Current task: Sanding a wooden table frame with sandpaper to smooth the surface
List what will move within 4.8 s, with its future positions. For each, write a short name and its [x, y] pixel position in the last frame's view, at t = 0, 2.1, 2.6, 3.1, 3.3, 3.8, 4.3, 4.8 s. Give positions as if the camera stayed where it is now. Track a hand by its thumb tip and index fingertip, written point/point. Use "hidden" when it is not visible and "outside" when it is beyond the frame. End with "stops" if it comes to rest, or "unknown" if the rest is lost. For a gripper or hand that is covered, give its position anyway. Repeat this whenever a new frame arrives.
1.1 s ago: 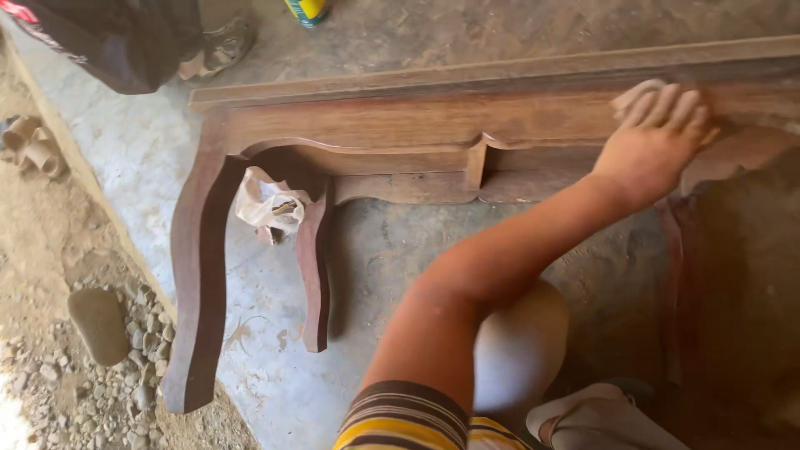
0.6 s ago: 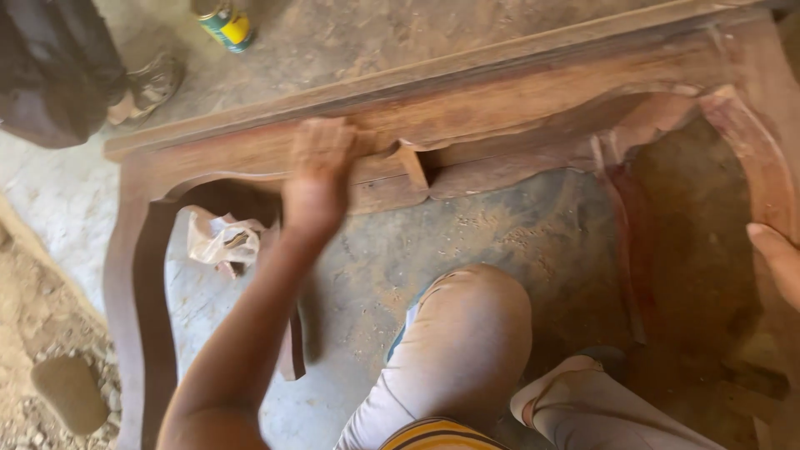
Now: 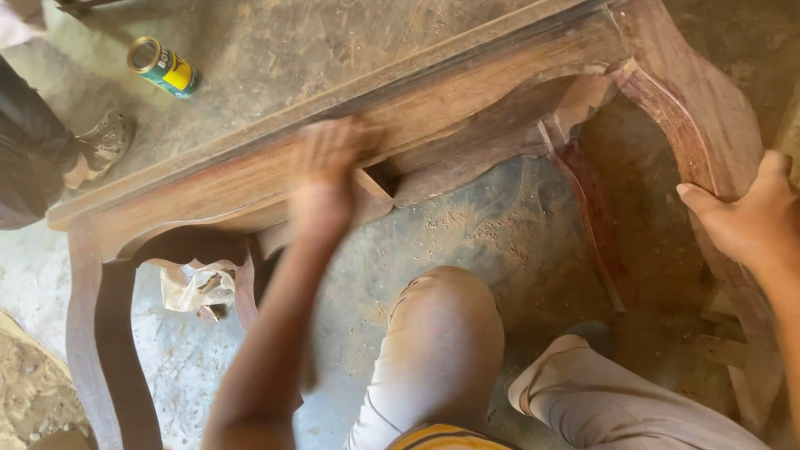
folded piece of sandpaper: [335, 131] [114, 227] [453, 77] [187, 178] [341, 116] [502, 54] [598, 35] [350, 128]
left hand: [341, 151]/[370, 124] [139, 241]/[128, 222] [478, 109]/[476, 69] [220, 197]/[214, 165] [370, 144]/[373, 115] [537, 93]/[557, 56] [593, 69]/[635, 45] [342, 170]/[371, 118]

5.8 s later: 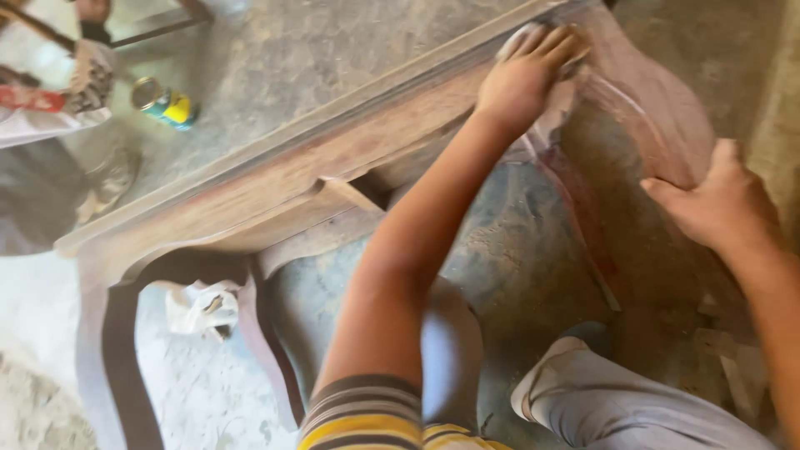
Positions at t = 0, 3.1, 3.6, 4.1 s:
folded piece of sandpaper: [531, 44] [237, 195] [401, 102] [165, 245]
left hand: [577, 74]/[583, 39] [268, 192]/[249, 176] [422, 129]/[427, 87] [191, 255]/[184, 234]

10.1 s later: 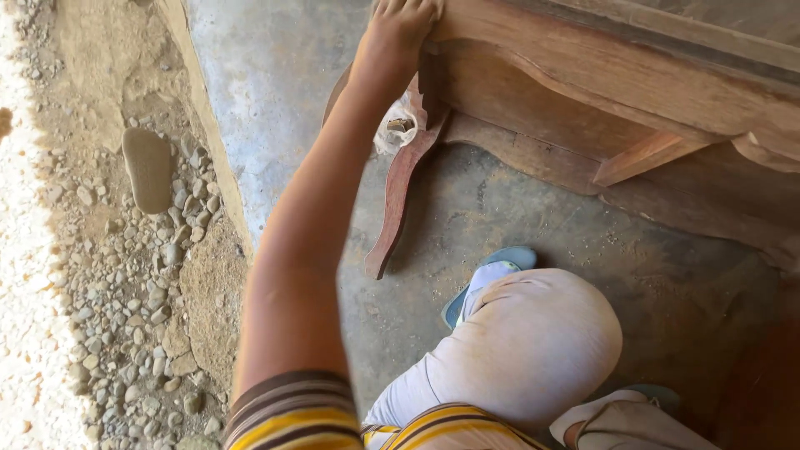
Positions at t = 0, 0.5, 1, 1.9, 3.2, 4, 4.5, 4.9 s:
folded piece of sandpaper: hidden hidden [463, 134] hidden [359, 213] [336, 258] [305, 337] [327, 275]
left hand: [416, 29]/[432, 10] [343, 157]/[354, 137] [423, 111]/[462, 108] [307, 119]/[301, 95] [262, 326]/[295, 296] [293, 292]/[327, 288] [318, 290]/[346, 285] [319, 291]/[348, 287]

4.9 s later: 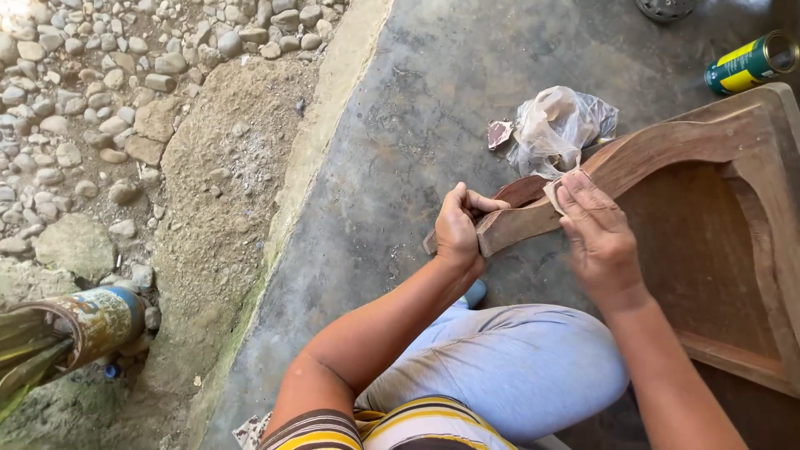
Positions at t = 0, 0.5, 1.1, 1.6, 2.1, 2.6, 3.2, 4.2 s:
folded piece of sandpaper: [566, 194] [582, 202] [662, 148] [794, 111] [777, 88] [763, 100] [660, 130] [754, 133]
left hand: [460, 186]/[495, 203] [464, 186]/[493, 204] [499, 199]/[524, 205] [529, 223]/[549, 202] [524, 223]/[545, 201] [521, 225]/[542, 202] [518, 215]/[534, 199] [516, 221]/[535, 200]
right hand: [541, 231]/[533, 218] [583, 217]/[581, 214] [661, 178]/[660, 151] [770, 136]/[769, 113] [761, 109]/[757, 83] [767, 126]/[763, 96] [666, 149]/[667, 116] [731, 159]/[747, 131]

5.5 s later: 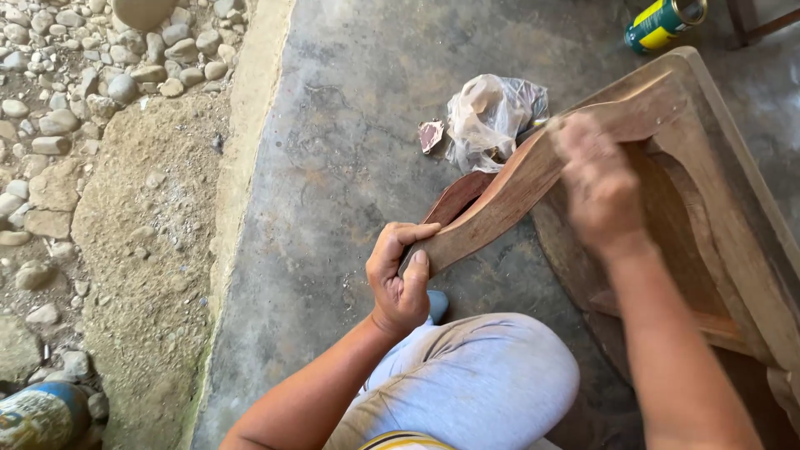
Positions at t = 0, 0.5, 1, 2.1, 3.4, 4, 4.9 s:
folded piece of sandpaper: [566, 131] [606, 108] [466, 220] [433, 234] [581, 167] [526, 143] [664, 104]
left hand: [420, 252]/[436, 228] [413, 250]/[432, 224] [379, 211]/[426, 214] [380, 211]/[429, 224] [373, 214]/[420, 230] [370, 216]/[419, 231] [370, 212]/[405, 232]
right hand: [573, 156]/[570, 125] [586, 136]/[582, 108] [474, 234]/[459, 209] [429, 287]/[420, 248] [564, 191]/[558, 169] [555, 174]/[539, 134] [671, 130]/[667, 104]

